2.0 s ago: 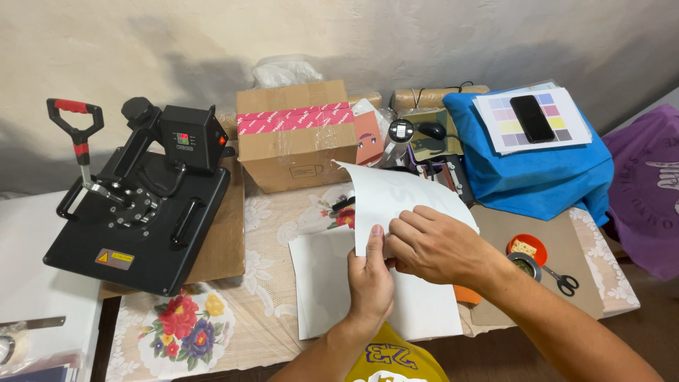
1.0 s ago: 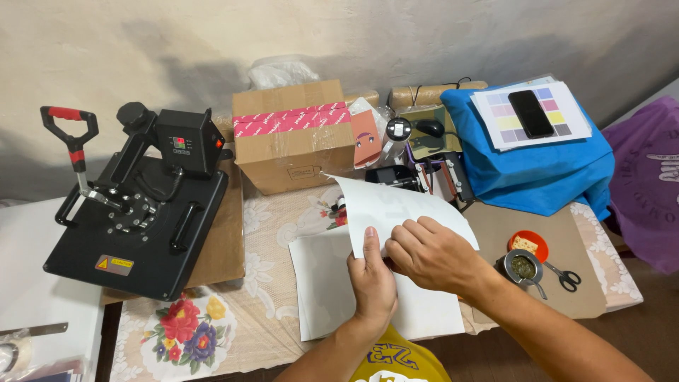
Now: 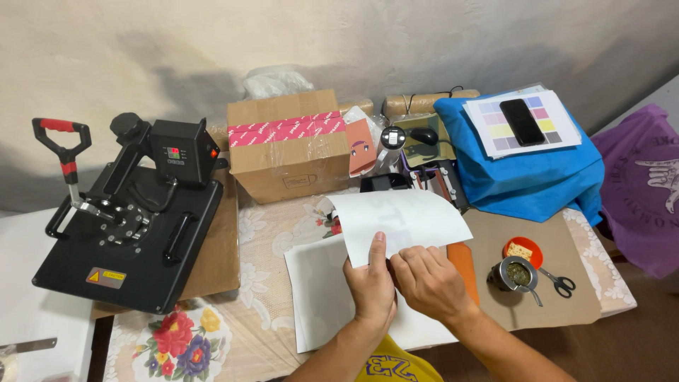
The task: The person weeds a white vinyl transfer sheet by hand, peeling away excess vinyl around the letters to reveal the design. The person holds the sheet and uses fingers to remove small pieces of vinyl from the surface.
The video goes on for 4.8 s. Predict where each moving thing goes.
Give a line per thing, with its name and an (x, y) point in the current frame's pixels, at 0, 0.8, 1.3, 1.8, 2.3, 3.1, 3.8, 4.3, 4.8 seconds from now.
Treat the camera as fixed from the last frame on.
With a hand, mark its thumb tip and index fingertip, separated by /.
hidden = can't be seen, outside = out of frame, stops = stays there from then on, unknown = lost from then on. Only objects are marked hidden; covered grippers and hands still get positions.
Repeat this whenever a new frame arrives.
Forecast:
white vinyl transfer sheet with letters: (397, 222) (388, 212) (392, 212) (390, 223) (398, 226) (382, 227) (378, 214) (378, 224) (375, 221)
left hand: (378, 235)/(382, 230) (373, 230)/(370, 218) (367, 230)/(363, 216) (364, 241)/(357, 217) (395, 249)/(397, 236) (396, 241)/(381, 221) (391, 237)/(400, 256) (386, 232)/(387, 262) (386, 232)/(393, 259)
right hand: (397, 260)/(397, 259) (395, 268)/(395, 261) (437, 282)/(433, 278) (456, 246)/(470, 218) (439, 250)/(461, 218) (424, 272)/(428, 252) (408, 233)/(412, 240) (409, 234)/(409, 246) (403, 234)/(406, 246)

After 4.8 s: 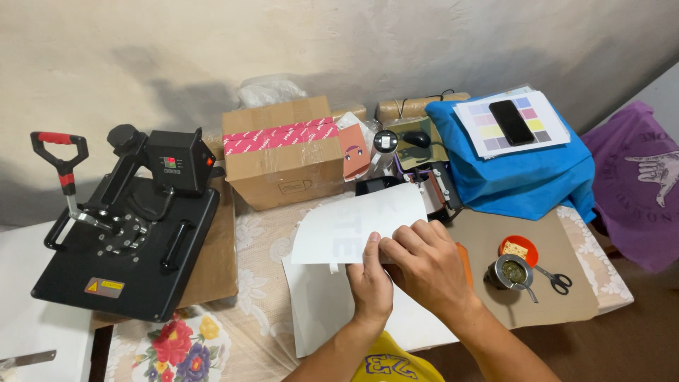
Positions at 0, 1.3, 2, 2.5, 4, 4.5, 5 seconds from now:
left hand: (373, 237)/(380, 264) (368, 240)/(374, 267) (359, 237)/(372, 244) (364, 239)/(373, 270) (365, 237)/(364, 272) (364, 238)/(376, 230) (366, 238)/(382, 240)
right hand: (387, 238)/(390, 250) (384, 240)/(388, 255) (390, 242)/(388, 251) (383, 243)/(386, 259) (369, 265)/(381, 254) (386, 264)/(382, 252) (386, 265)/(389, 255)

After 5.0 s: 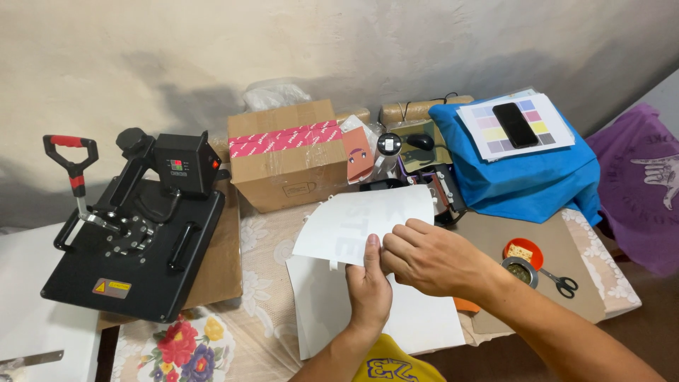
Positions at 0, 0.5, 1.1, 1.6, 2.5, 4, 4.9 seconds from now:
white vinyl transfer sheet with letters: (365, 225) (357, 223) (353, 233) (348, 229) (346, 237) (356, 235) (355, 233)
left hand: (371, 239)/(387, 242) (361, 239)/(374, 233) (360, 240)/(353, 226) (354, 234)/(365, 230) (348, 236)/(373, 243) (361, 239)/(360, 226) (397, 263)/(382, 239)
right hand: (391, 266)/(394, 256) (388, 260)/(384, 244) (386, 263)/(385, 258) (386, 261)/(385, 260) (388, 269)/(385, 271) (422, 269)/(412, 254) (397, 257)/(391, 247)

